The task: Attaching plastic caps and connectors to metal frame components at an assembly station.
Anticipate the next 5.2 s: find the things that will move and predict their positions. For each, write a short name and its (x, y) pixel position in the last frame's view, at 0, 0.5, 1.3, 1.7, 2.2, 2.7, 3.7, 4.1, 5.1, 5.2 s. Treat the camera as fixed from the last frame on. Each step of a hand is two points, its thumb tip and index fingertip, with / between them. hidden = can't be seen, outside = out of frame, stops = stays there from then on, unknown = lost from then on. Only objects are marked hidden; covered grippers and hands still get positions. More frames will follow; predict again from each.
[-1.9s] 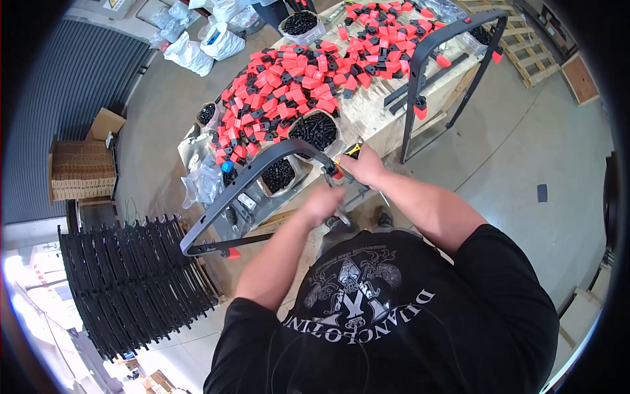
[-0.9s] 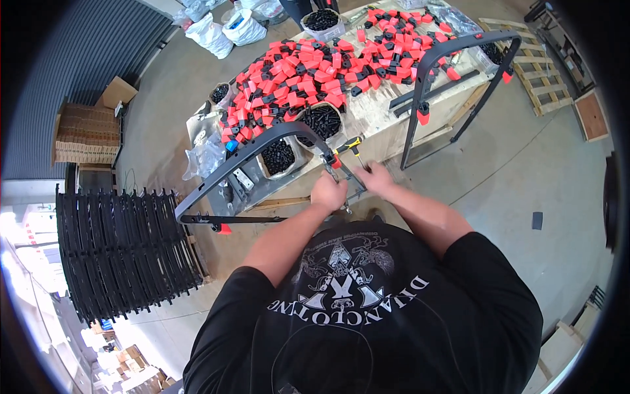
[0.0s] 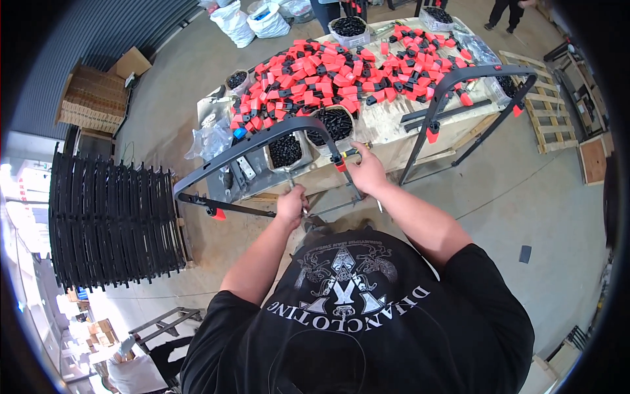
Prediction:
black U-shaped metal frame with red clips: (251, 144) (251, 144) (251, 144) (259, 155) (262, 163) (264, 160) (265, 156) stops
yellow and black T-handle hex key: (358, 152) (396, 189) (259, 151) stops
silver wrench: (297, 195) (256, 180) (269, 176) stops
left hand: (302, 187)/(302, 191) (266, 178)/(260, 172) (240, 245)/(241, 244) (229, 209)/(223, 209) (227, 211)/(223, 210) (229, 217)/(228, 224) (218, 211)/(227, 219) (241, 216)/(241, 217) (242, 218)/(240, 213) (240, 213)/(239, 212)
right hand: (351, 164)/(356, 150) (370, 169)/(381, 165) (278, 195)/(280, 194) (345, 173)/(363, 167) (338, 164)/(354, 158) (337, 166)/(353, 160) (334, 166)/(347, 163) (337, 166)/(351, 161) (342, 172)/(351, 170) (343, 174)/(349, 173)

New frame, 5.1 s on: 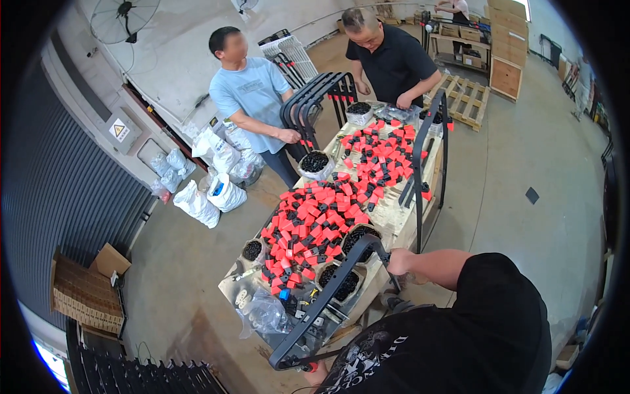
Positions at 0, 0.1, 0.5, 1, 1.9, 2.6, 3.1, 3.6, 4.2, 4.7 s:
black U-shaped metal frame with red clips: (323, 298) (321, 300) (320, 297) (334, 277) (338, 288) (321, 299) (312, 311) stops
small red rocker switch: hidden hidden hidden hidden hidden hidden hidden hidden (254, 322) (296, 323)
left hand: (322, 365)/(317, 363) (317, 363)/(315, 363) (315, 379)/(311, 364) (332, 299)/(312, 298) (333, 303)/(316, 306) (306, 307)/(296, 304) (255, 325)/(256, 322) (268, 336)/(267, 333) (259, 323)/(254, 323) (302, 327)/(296, 318)
right hand: (390, 267)/(393, 262) (391, 268)/(393, 265) (388, 258)/(386, 264) (384, 259)/(391, 268) (391, 269)/(394, 261) (314, 231)/(316, 218) (286, 282)/(288, 277) (292, 284)/(295, 279) (291, 283)/(297, 277) (292, 279)/(296, 273)

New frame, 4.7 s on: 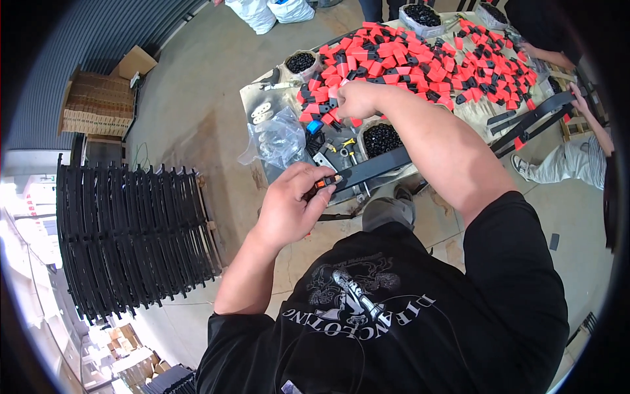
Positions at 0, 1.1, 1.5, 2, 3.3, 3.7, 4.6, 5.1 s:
left hand: (328, 190)/(329, 174) (331, 188)/(320, 181) (324, 188)/(321, 174) (329, 188)/(326, 176) (326, 189)/(324, 183) (345, 158)/(338, 129) (395, 166)/(370, 150) (328, 151)/(336, 155)
right hand: (341, 115)/(348, 111) (337, 82)/(340, 80) (336, 90)/(340, 85) (337, 94)/(342, 88) (337, 97)/(342, 93) (337, 97)/(341, 92) (335, 104)/(340, 97) (340, 104)/(344, 98)

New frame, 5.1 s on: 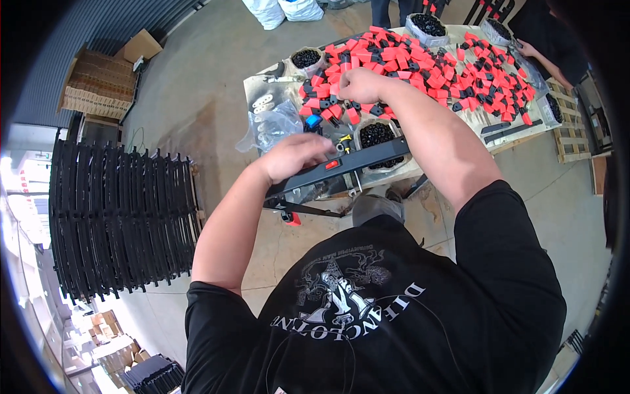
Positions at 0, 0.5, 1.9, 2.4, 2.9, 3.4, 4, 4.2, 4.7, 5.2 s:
black U-shaped metal frame with red clips: (343, 164) (345, 164) (368, 152) (373, 152) (346, 163) stops
left hand: (327, 138)/(334, 145) (336, 164)/(340, 165) (329, 157)/(337, 157) (334, 157)/(341, 155) (336, 151)/(337, 157) (334, 163)/(337, 155) (332, 155)/(335, 170) (331, 155)/(332, 173) (334, 164)/(324, 182) (330, 164)/(324, 181)
right hand: (341, 99)/(345, 95) (340, 100)/(344, 94) (279, 141)/(280, 129) (301, 123)/(294, 122) (335, 72)/(345, 70) (335, 85)/(344, 81) (335, 92)/(345, 87) stops

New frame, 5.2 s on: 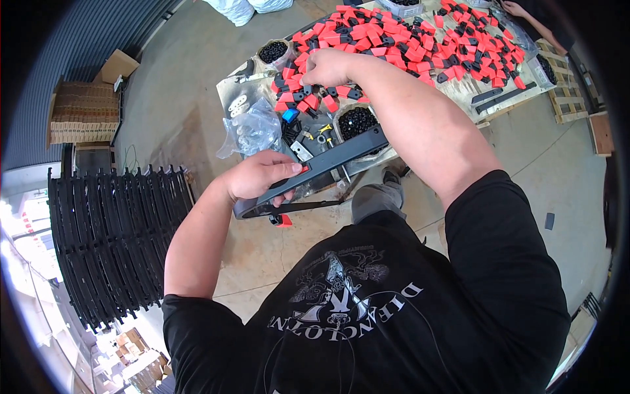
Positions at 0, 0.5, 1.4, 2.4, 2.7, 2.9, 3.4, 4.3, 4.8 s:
black U-shaped metal frame with red clips: (321, 164) (321, 163) (322, 163) (324, 161) (324, 160) (327, 157) (339, 145) (352, 202) (466, 151)
small red rocker switch: (303, 169) (305, 168) (303, 169) (305, 168) (304, 169) (306, 166) (310, 166) (329, 218) (517, 161)
left hand: (301, 167)/(299, 185) (305, 168)/(298, 186) (299, 175)/(299, 185) (304, 169)/(298, 186) (297, 166)/(299, 178) (301, 172)/(299, 180) (303, 164)/(301, 177) (249, 245)/(263, 251) (411, 167)/(417, 179)
right hand: (303, 86)/(315, 79) (306, 88)/(315, 80) (305, 91)/(314, 84) (305, 88)/(313, 81) (309, 88)/(317, 81) (310, 88)/(317, 79) (317, 89)/(326, 81) (387, 137)/(393, 119) (570, 124)/(563, 137)

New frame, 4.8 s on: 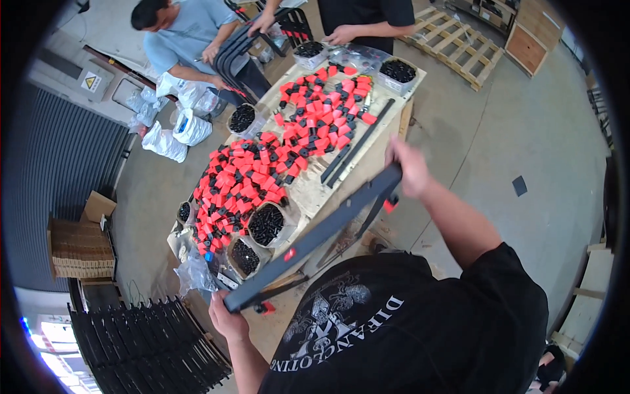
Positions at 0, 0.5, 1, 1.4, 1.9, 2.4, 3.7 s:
black U-shaped metal frame with red clips: (315, 236) (372, 108) (350, 94) (342, 106) (342, 106) hidden hidden
small red rocker switch: (289, 254) (385, 96) (354, 84) hidden hidden hidden hidden
left hand: (212, 295)/(229, 296) (337, 139)/(344, 152) (302, 142)/(311, 147) (311, 300)/(308, 304) (316, 356)/(320, 355) (328, 387)/(332, 387) outside
right hand: (394, 137)/(392, 160) (478, 137)/(477, 148) (460, 288)/(463, 288) (416, 183)/(419, 183) (354, 248)/(362, 245) (245, 333)/(247, 327) (207, 326)/(208, 322)

